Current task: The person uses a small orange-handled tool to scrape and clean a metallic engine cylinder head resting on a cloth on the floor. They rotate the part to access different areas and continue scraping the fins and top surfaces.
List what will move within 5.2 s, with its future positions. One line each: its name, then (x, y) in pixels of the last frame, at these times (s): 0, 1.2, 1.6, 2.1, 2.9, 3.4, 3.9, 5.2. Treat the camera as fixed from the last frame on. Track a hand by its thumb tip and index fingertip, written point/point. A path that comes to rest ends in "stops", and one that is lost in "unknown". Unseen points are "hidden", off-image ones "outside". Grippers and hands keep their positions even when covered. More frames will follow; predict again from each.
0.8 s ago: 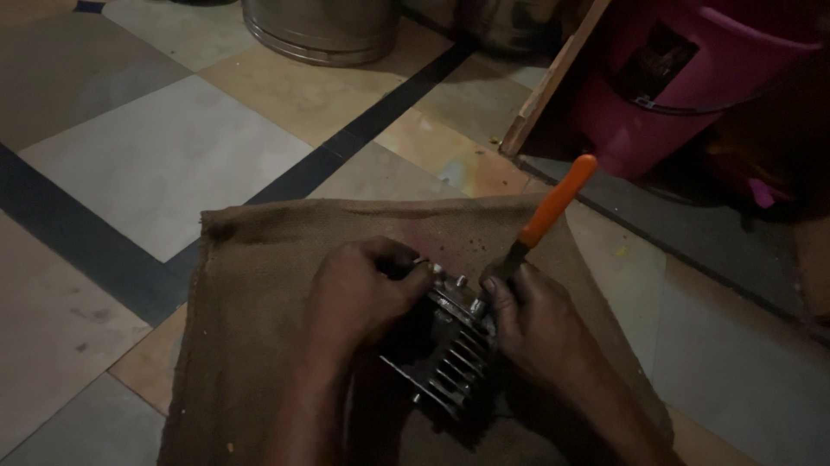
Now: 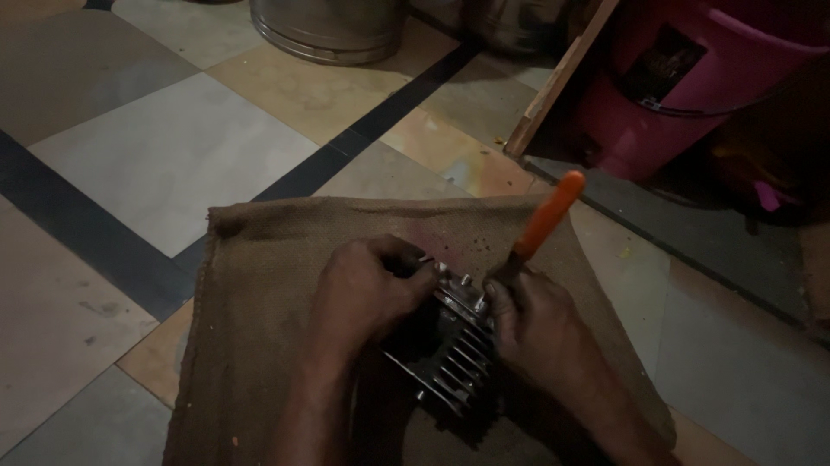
orange-handled scraping knife: (533, 234) (564, 261) (557, 260) (562, 265) (590, 307) (594, 323) (591, 328) (581, 311)
left hand: (428, 276)/(416, 263) (433, 275)/(416, 261) (429, 275)/(415, 263) (432, 277)/(415, 261) (430, 275)/(417, 261) (427, 276)/(414, 262) (429, 276)/(417, 264) (412, 264)/(385, 233)
right hand: (495, 300)/(493, 296) (504, 299)/(507, 310) (499, 306)/(494, 310) (500, 299)/(504, 309) (507, 306)/(498, 310) (512, 305)/(497, 305) (494, 307)/(489, 305) (549, 298)/(522, 279)

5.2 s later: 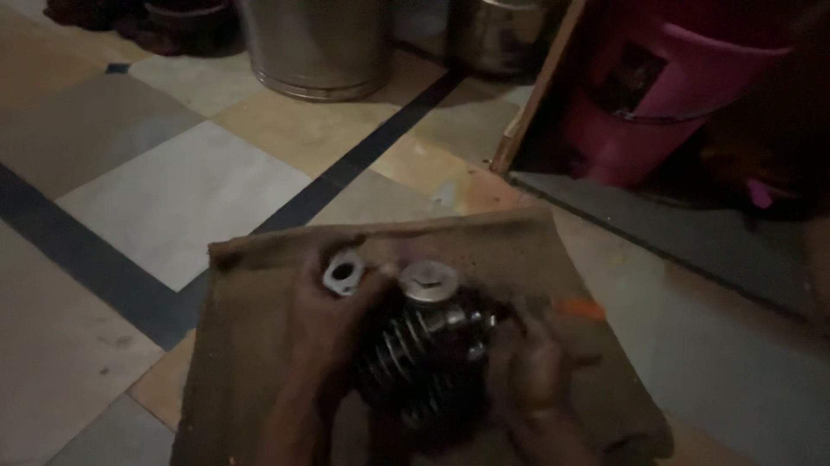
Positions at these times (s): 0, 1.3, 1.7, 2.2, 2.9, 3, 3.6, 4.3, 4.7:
finned metal engine cylinder head: (418, 347) (398, 354) (405, 346) (407, 364) (393, 364) (391, 365) (381, 366) stops
orange-handled scraping knife: (551, 307) (603, 260) (551, 279) (532, 269) (529, 274) (530, 282) (526, 304) (523, 296) (521, 311)
left hand: (387, 273)/(364, 248) (319, 284)/(325, 285) (329, 279)/(339, 284) (347, 287)/(357, 277) (338, 289)/(344, 279) (335, 286)/(344, 279) (334, 283)/(343, 274) (324, 280)/(339, 277) (331, 281)/(337, 282)
right hand: (521, 297)/(496, 281) (518, 275)/(508, 267) (490, 299)/(479, 305) (483, 315)/(470, 310) (472, 311)/(470, 317) (466, 310)/(459, 314) (471, 333)/(457, 329) stops

